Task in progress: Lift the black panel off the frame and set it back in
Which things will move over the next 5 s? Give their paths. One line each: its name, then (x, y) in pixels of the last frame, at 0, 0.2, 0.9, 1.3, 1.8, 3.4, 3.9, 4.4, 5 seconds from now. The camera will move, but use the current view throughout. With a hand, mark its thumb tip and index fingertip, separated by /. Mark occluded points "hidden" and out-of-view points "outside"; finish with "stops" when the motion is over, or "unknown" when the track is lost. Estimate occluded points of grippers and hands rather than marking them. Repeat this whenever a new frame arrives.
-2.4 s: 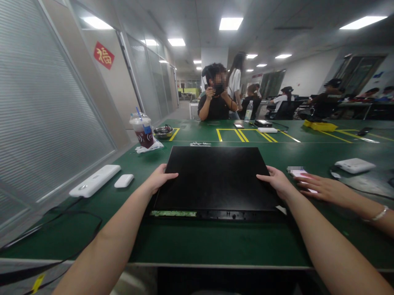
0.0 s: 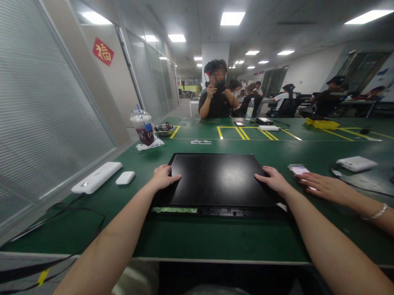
left hand: (179, 176)/(173, 170) (179, 176)/(173, 170) (180, 176)/(173, 168) (179, 176)/(173, 168) (179, 176)/(173, 167) (169, 163)/(171, 160) (176, 161)/(171, 159) (175, 161)/(173, 161) (177, 161)/(175, 160)

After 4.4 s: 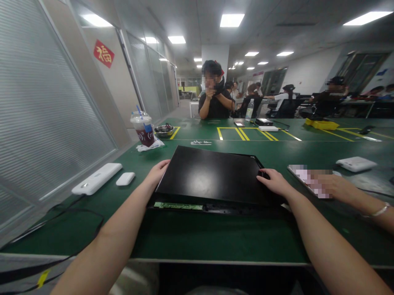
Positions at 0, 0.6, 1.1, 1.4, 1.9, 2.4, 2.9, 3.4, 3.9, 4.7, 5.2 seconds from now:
flat black panel: (214, 175) (215, 174) (213, 170) (210, 169) (211, 169) (214, 169) (220, 167) (219, 163) (217, 166) (230, 163) (271, 148)
left hand: (175, 162)/(173, 162) (177, 162)/(175, 160) (164, 151)/(176, 149) (165, 155)/(173, 148) (167, 158)/(175, 148) (168, 161)/(174, 146) (165, 162)/(171, 147) (161, 161)/(167, 150) (162, 162)/(168, 155) (165, 161)/(173, 158) (171, 163)/(176, 161)
right hand: (259, 177)/(258, 173) (313, 188)/(304, 186) (272, 178)/(267, 173) (257, 174)/(259, 172) (259, 172)/(259, 172) (292, 180)/(284, 179) (312, 192)/(303, 188) (281, 178)/(274, 166) (311, 190)/(303, 187) unknown

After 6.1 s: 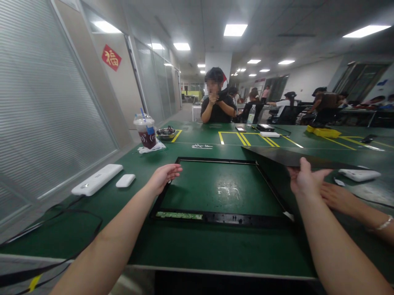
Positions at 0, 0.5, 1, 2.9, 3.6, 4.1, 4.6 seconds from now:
flat black panel: (295, 158) (296, 158) (291, 160) (229, 169) (224, 161) (226, 160) (224, 168)
left hand: (177, 166)/(180, 167) (178, 168)/(181, 167) (180, 169)/(181, 168) (173, 164)/(177, 160) (174, 163)/(170, 150) (175, 163)/(171, 148) (179, 168)/(175, 156)
right hand: (299, 159)/(331, 159) (302, 158)/(334, 160) (289, 161)/(314, 161) unknown

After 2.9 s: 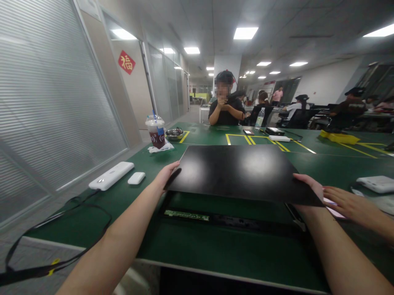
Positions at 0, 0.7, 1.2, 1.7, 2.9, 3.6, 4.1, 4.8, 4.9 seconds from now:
flat black panel: (237, 171) (232, 163) (235, 163) (232, 171) (228, 178) stops
left hand: (181, 164)/(186, 160) (183, 163)/(180, 150) (184, 163)/(181, 149) (188, 168)/(184, 157) (190, 174)/(187, 166) (191, 175)/(186, 165) stops

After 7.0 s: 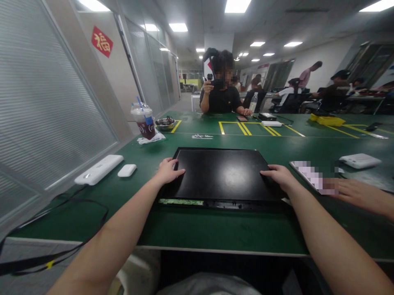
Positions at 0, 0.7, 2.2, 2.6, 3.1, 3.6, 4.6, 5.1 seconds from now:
flat black panel: (220, 173) (220, 173) (218, 173) (218, 173) (216, 169) stops
left hand: (183, 170)/(178, 162) (183, 170)/(177, 162) (179, 168)/(175, 159) (173, 166)/(172, 163) (173, 159)/(175, 155) unknown

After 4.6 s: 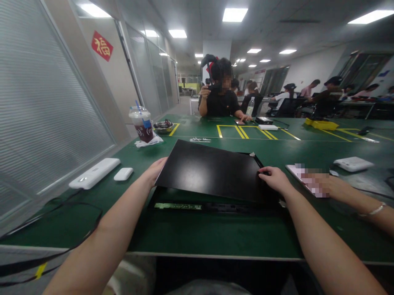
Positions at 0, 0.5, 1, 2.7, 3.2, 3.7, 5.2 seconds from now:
flat black panel: (212, 170) (212, 170) (211, 167) (215, 160) (256, 144) (292, 154) (227, 161)
left hand: (173, 158)/(174, 159) (173, 156)/(174, 156) (168, 151)/(173, 150) (156, 154)/(159, 152) (175, 161)/(175, 159) (178, 164)/(179, 162) (168, 153)/(176, 157)

